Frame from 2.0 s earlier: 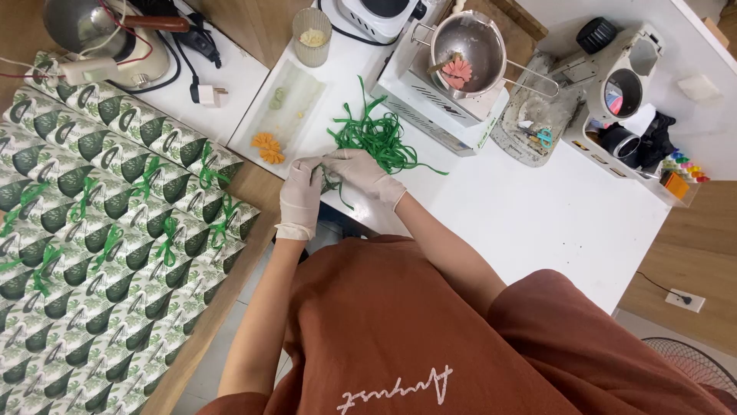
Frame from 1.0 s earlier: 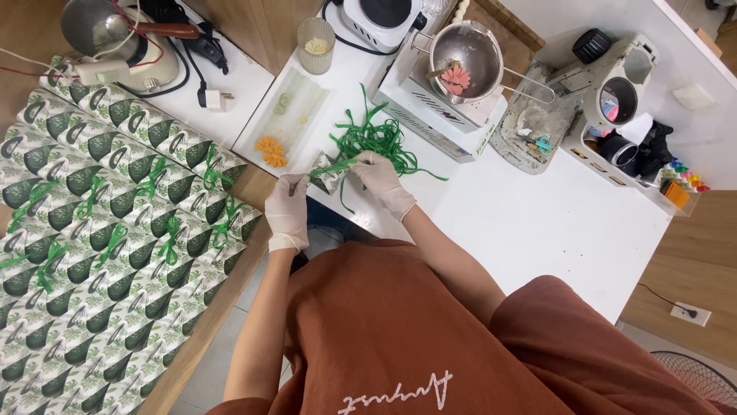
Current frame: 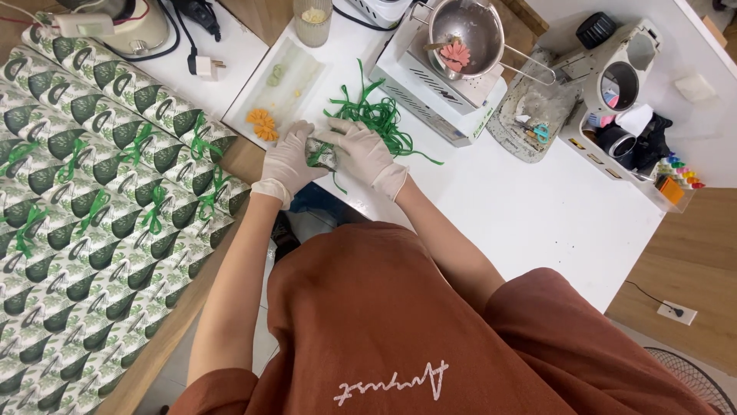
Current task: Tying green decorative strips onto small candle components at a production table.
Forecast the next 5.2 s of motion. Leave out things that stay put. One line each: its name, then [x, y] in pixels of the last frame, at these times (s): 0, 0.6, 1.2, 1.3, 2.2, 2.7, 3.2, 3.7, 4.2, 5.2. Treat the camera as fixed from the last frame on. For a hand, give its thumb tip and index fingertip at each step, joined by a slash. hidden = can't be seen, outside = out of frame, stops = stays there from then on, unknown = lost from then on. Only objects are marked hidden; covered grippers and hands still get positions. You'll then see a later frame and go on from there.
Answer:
leaf-patterned pyramid gift box: [320, 154] [316, 160] [314, 159] [314, 157] [323, 155] [323, 155] [331, 159] [69, 202] [6, 210] outside
green ribbon strip: [324, 156] [319, 159] [313, 160] [313, 158] [322, 151] [322, 151] [333, 153] [68, 191] [2, 200] outside
left hand: [325, 172]/[309, 127] [322, 166]/[311, 143] [326, 167]/[312, 148] [326, 168]/[310, 146] [320, 180]/[291, 149] [314, 172]/[301, 145] [326, 172]/[316, 148] [98, 220]/[39, 194] outside outside
right hand: [336, 152]/[317, 135] [323, 161]/[321, 156] [319, 157]/[318, 153] [322, 156]/[328, 156] [358, 129]/[357, 117] [348, 153]/[338, 127] [356, 158]/[349, 143] [337, 151]/[331, 136] [286, 148]/[280, 134] [372, 134]/[370, 124]

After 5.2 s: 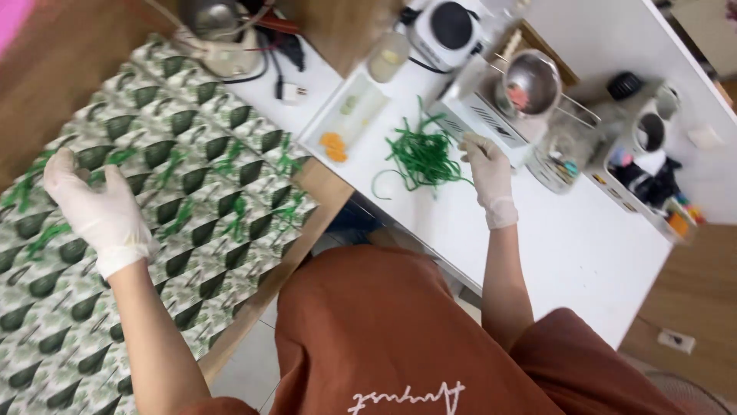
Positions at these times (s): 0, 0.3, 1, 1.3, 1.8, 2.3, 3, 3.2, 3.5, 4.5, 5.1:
leaf-patterned pyramid gift box: [228, 111] [228, 111] [228, 111] [228, 111] [228, 111] [228, 111] [228, 85] [230, 79] [359, 146] [411, 184] [406, 187]
green ribbon strip: [378, 176] [378, 176] [381, 175] [437, 161] [548, 194] [505, 236] [506, 248] [504, 243] [500, 233] [458, 209] [420, 188]
left hand: [116, 173]/[69, 153] [338, 169]/[330, 146] [380, 234]/[370, 222] [398, 233]/[389, 222] [401, 223]/[395, 213] [255, 145]/[253, 144] [236, 95]/[238, 92] [241, 87]/[241, 85] [354, 144]/[351, 142] [412, 199]/[406, 185] [410, 199]/[407, 189]
right hand: [470, 146]/[465, 139] [488, 155]/[487, 146] [389, 200]/[392, 196] [433, 175]/[436, 175] [602, 152]/[608, 161] [513, 197]/[501, 184] [536, 211]/[532, 193] [534, 204]/[528, 194] [520, 207]/[512, 201] [448, 187]/[449, 186] [421, 192]/[424, 189]

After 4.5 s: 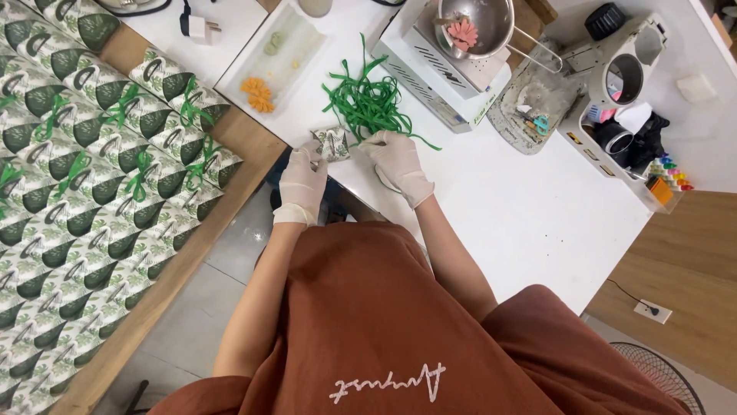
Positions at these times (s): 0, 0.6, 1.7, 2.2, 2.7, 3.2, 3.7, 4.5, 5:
leaf-patterned pyramid gift box: [332, 144] [328, 149] [337, 151] [345, 174] [370, 155] [375, 154] [375, 157] [378, 164] [386, 170]
green ribbon strip: [378, 173] [338, 148] [399, 168] [398, 164] [377, 147] [390, 156] [388, 150] [388, 155] [401, 158]
left hand: [324, 161]/[317, 144] [325, 161]/[321, 149] [342, 153]/[342, 154] [347, 154]/[354, 149] [360, 151]/[357, 141] [384, 154]/[378, 141] [382, 164]/[375, 151] [380, 165]/[376, 157] [397, 177]/[388, 163]
right hand: [363, 147]/[367, 145] [337, 153]/[344, 150] [393, 153]/[394, 148] [412, 161]/[415, 157] [390, 144]/[383, 137] [393, 144]/[390, 133] [385, 154]/[379, 143] [395, 159]/[391, 148] [398, 168]/[393, 154]

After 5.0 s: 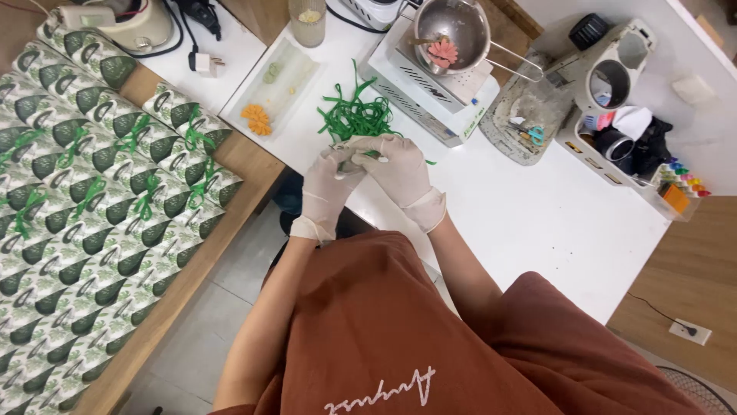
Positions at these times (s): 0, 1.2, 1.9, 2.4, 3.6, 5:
leaf-patterned pyramid gift box: [349, 165] [356, 152] [347, 153] [346, 155] [328, 152] [327, 144]
green ribbon strip: [366, 153] [367, 140] [360, 149] [353, 146] [332, 147] [333, 148]
left hand: [366, 173]/[357, 160] [371, 160]/[362, 145] [353, 158]/[354, 150] [337, 132]/[346, 132] [335, 170]/[335, 166] [305, 206]/[304, 204]
right hand: [359, 162]/[353, 149] [376, 147]/[377, 122] [358, 139]/[357, 142] [369, 151]/[371, 154] [329, 138]/[344, 127] [364, 80]/[363, 84]

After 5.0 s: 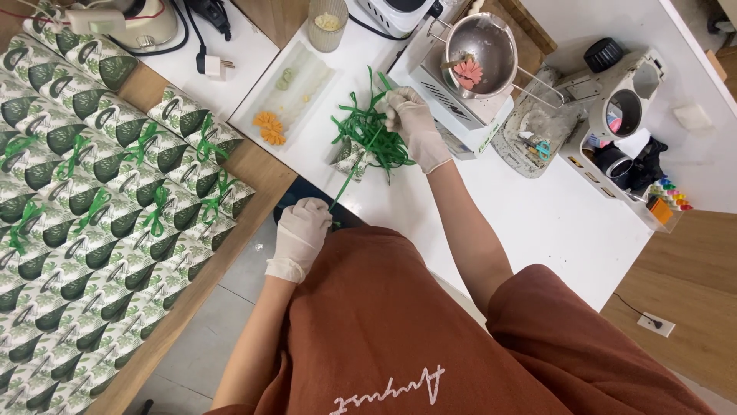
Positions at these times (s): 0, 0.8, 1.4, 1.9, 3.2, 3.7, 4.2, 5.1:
leaf-patterned pyramid gift box: [351, 159] [346, 168] [347, 168] [345, 163] [355, 167] [355, 170] [366, 171] [361, 162]
green ribbon strip: [356, 163] [354, 165] [354, 167] [352, 161] [361, 156] [361, 152] stops
left hand: [328, 221]/[327, 219] [344, 186]/[333, 160] [338, 180]/[333, 172] [333, 175]/[328, 171] [351, 148]/[353, 146] [361, 162]/[361, 155] [359, 159]/[358, 160] [352, 141]/[356, 144]
right hand: [388, 94]/[387, 97] [363, 171]/[359, 147] [373, 171]/[375, 169] [370, 169]/[366, 161] [369, 148]/[371, 146] [364, 149]/[367, 146] [368, 151]/[355, 143] [367, 145]/[365, 143]

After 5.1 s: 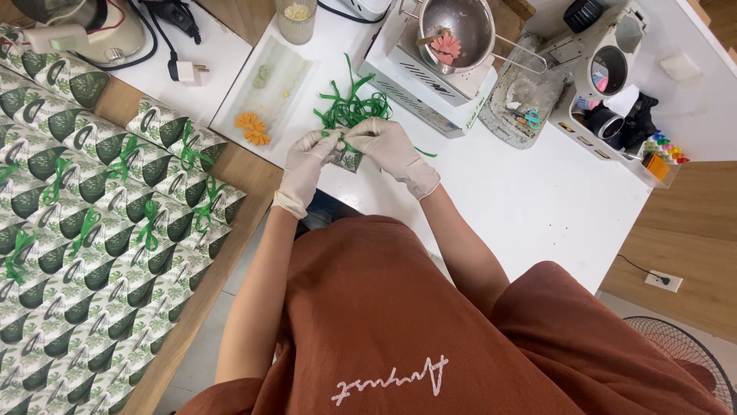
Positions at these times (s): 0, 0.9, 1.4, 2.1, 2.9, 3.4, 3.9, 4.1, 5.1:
leaf-patterned pyramid gift box: [347, 157] [344, 149] [352, 178] [340, 171] [338, 163] [342, 159] [337, 162] [338, 160] [344, 164]
green ribbon strip: [342, 143] [354, 137] [342, 147] [337, 145] [344, 160] [344, 156] stops
left hand: [335, 137]/[340, 139] [342, 148]/[340, 142] [333, 150]/[329, 135] [331, 142]/[326, 128] [335, 157]/[335, 151] [334, 165]/[332, 158] [325, 161]/[322, 157] [323, 165]/[322, 158] [339, 181]/[324, 145]
right hand: [350, 139]/[348, 138] [341, 156]/[340, 111] [338, 164]/[335, 146] [344, 137]/[339, 137] [350, 158]/[356, 154] [359, 151]/[361, 151] [362, 152]/[364, 152] [363, 154]/[365, 156] [366, 169]/[363, 163]

